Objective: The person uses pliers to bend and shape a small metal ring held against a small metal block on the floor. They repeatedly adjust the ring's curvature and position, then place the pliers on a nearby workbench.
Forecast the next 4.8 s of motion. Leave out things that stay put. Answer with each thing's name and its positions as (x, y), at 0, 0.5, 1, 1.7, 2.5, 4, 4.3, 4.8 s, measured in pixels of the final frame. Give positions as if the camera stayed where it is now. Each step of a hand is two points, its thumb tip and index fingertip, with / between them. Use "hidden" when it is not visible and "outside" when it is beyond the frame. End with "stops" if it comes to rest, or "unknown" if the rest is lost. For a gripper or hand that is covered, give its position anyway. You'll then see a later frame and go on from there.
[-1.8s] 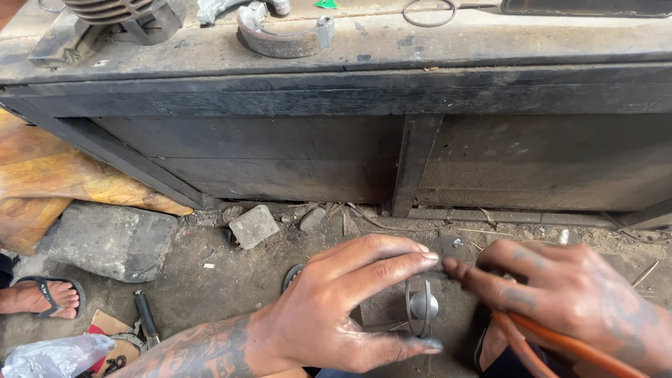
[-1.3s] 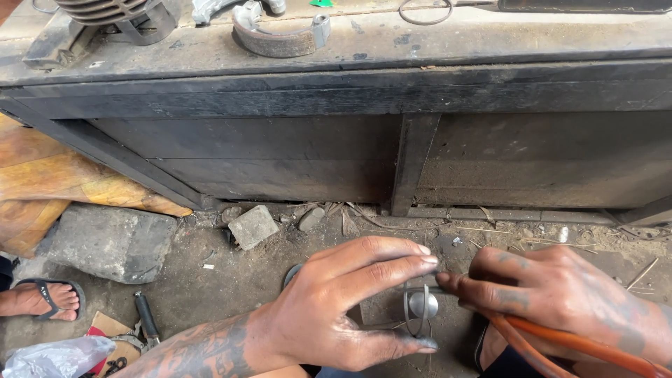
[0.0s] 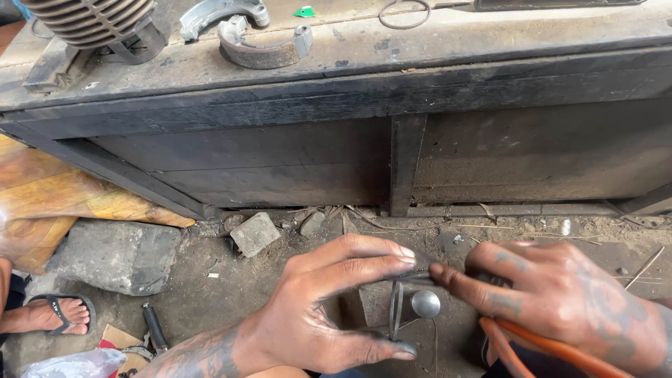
thin metal ring: (396, 307) (398, 305) (402, 313) (400, 309) (410, 315) (402, 323) stops
left hand: (407, 358)/(408, 263) (411, 357)/(409, 267) (411, 364)/(412, 272) (412, 361)/(408, 269) (428, 357)/(426, 284) (417, 367)/(414, 282) (416, 367)/(417, 285) (411, 363)/(421, 294)
right hand: (468, 311)/(437, 267) (474, 313)/(436, 269) (467, 323)/(437, 273) (456, 331)/(438, 267) (473, 335)/(437, 279) (478, 328)/(437, 276) (478, 327)/(437, 286) (472, 333)/(447, 302)

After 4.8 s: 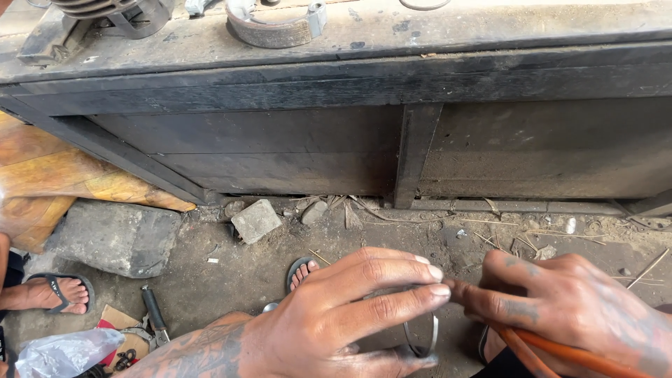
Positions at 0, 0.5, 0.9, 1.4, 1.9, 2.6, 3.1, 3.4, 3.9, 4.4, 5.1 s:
thin metal ring: (420, 323) (425, 332) (420, 319) (425, 331) (419, 324) (416, 319) (417, 315) (417, 316) (413, 319) stops
orange-handled scissor-like pliers: (517, 333) (522, 330) (542, 314) (545, 317) (546, 309) (548, 325) (540, 325) (540, 325) (542, 331) (534, 327) (531, 330)
left hand: (426, 364)/(441, 293) (428, 355)/(444, 312) (424, 332)/(442, 316) (420, 354)/(450, 347) (421, 362)/(451, 366) outside (427, 376)/outside outside outside outside outside/(434, 346)
right hand: (483, 332)/(458, 299) (485, 325)/(448, 275) (477, 332)/(443, 325) (486, 346)/(464, 336) (492, 363)/(457, 355) (484, 330)/(442, 325) (481, 313)/(432, 295) (484, 313)/(431, 297) (482, 337)/(437, 314) (487, 360)/(439, 293) (483, 354)/(440, 290)

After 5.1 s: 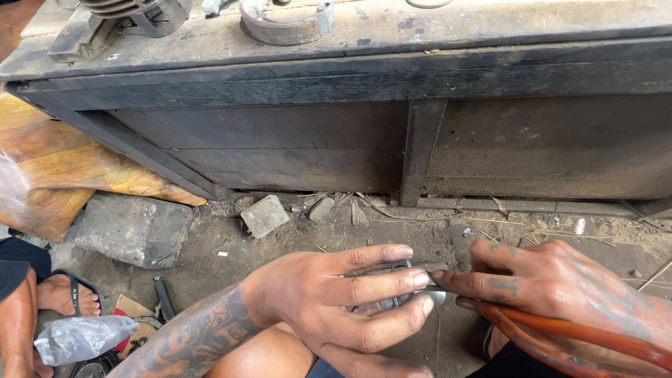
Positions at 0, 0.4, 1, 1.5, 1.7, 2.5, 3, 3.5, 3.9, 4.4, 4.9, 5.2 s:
thin metal ring: (404, 295) (405, 300) (401, 288) (410, 286) (413, 286) (418, 278) (411, 282) (411, 280) (410, 279) (413, 287) (412, 291) (412, 293)
orange-handled scissor-like pliers: (527, 317) (532, 337) (525, 319) (524, 318) (521, 317) (523, 304) (530, 319) (529, 302) (525, 309) (528, 319) (527, 324) (528, 329)
left hand: (421, 370)/(426, 322) (387, 351)/(422, 327) (418, 356)/(431, 360) (421, 319)/(435, 334) (415, 296)/(438, 322) (422, 294)/(443, 312) (412, 308)/(430, 306) (414, 304)/(428, 304) (410, 303)/(431, 306) (412, 315)/(434, 319) (414, 320)/(433, 323) (412, 321)/(432, 323)
right hand: (480, 341)/(439, 279) (478, 339)/(431, 305) (480, 318)/(435, 277) (483, 308)/(442, 275) (486, 316)/(440, 278) (480, 314)/(446, 257) (473, 318)/(433, 299) (471, 308)/(440, 262) (480, 311)/(444, 265) (483, 320)/(443, 274) (487, 317)/(437, 281) (484, 331)/(442, 294)

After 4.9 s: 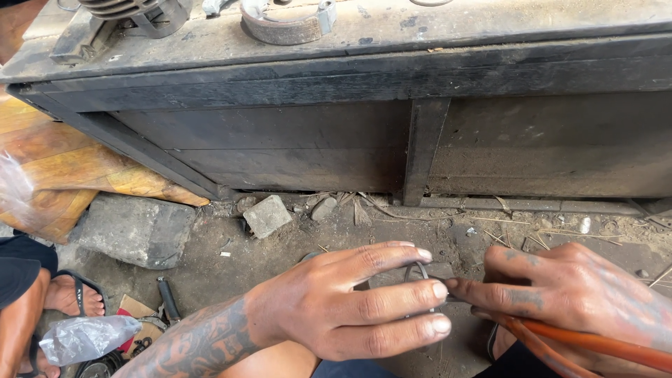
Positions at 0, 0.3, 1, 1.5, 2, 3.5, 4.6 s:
thin metal ring: (419, 295) (419, 297) (402, 289) (414, 293) (399, 283) (398, 330) (403, 331)
orange-handled scissor-like pliers: (536, 328) (536, 333) (542, 330) (532, 328) (559, 318) (510, 330) (505, 330)
left hand: (421, 324)/(440, 328) (418, 325)/(439, 328) (401, 339)/(424, 342) (417, 343)/(439, 346) (396, 332)/(408, 235) (403, 287)/(389, 306) (408, 287)/(427, 319)
right hand: (494, 320)/(443, 283) (491, 335)/(448, 297) (487, 340)/(444, 326) (485, 317)/(451, 288) (524, 304)/(473, 272) (482, 328)/(444, 281) (473, 335)/(444, 294)

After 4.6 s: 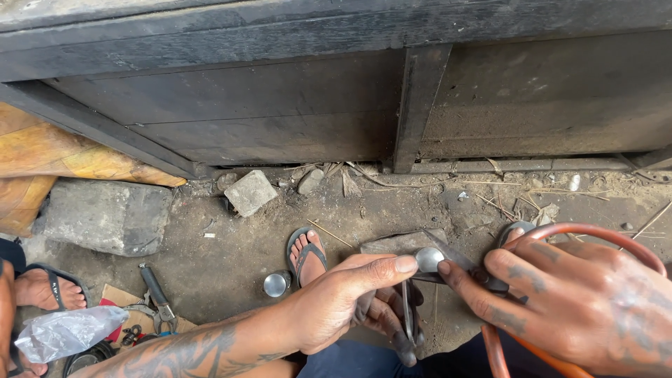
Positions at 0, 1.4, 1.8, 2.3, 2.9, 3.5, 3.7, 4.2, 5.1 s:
thin metal ring: (407, 310) (413, 310) (417, 309) (417, 300) (419, 296) (414, 295) (413, 300) (417, 279) (427, 264)
orange-handled scissor-like pliers: (520, 302) (516, 303) (517, 306) (511, 310) (513, 316) (517, 297) (513, 318) (514, 304) (532, 299)
left hand: (412, 263)/(432, 294) (425, 294)/(402, 286) (435, 313)/(409, 284) (437, 313)/(411, 280) (437, 312)/(412, 276) (434, 303)/(412, 273) (432, 299)/(404, 282) (439, 329)/(445, 256) (443, 306)/(435, 227)
right hand: (484, 309)/(451, 267) (480, 301)/(442, 262) (485, 312)/(440, 268) (482, 307)/(438, 271) (491, 301)/(438, 270) (488, 301)/(447, 251) (490, 316)/(439, 270) (486, 297)/(449, 256) (501, 311)/(459, 255)

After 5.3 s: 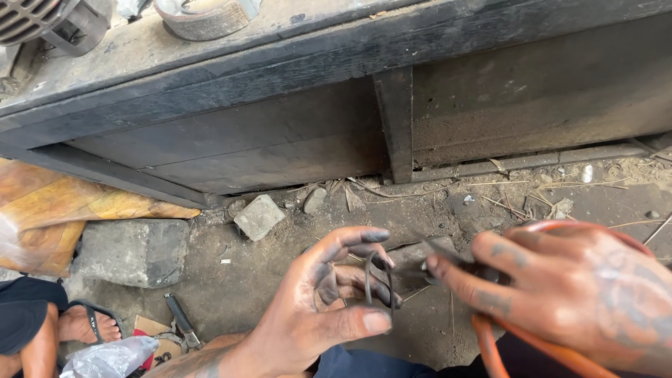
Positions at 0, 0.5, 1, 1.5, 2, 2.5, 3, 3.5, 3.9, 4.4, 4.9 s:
thin metal ring: (379, 288) (384, 298) (384, 303) (393, 327) (394, 339) (392, 333) (395, 336) (384, 340) (378, 340) (389, 342) (393, 337)
orange-handled scissor-like pliers: (509, 299) (510, 300) (509, 317) (508, 329) (510, 340) (506, 319) (510, 345) (508, 333) (510, 331) (529, 333) (517, 325)
left hand: (388, 318)/(386, 239) (387, 305)/(396, 241) (389, 345)/(383, 236) outside/(382, 258) outside/(384, 288) (398, 367)/(384, 315) (399, 375)/(396, 335) (388, 373)/(373, 338) (380, 370)/(368, 350) outside (403, 372)/(410, 364)
right hand: (484, 303)/(438, 257) (482, 304)/(437, 260) (488, 293)/(441, 266) (487, 306)/(434, 278) (466, 324)/(419, 310) (480, 312)/(425, 271) (463, 329)/(419, 318) (466, 307)/(421, 279) (459, 318)/(420, 289) (467, 357)/(418, 342) (455, 359)/(420, 355)

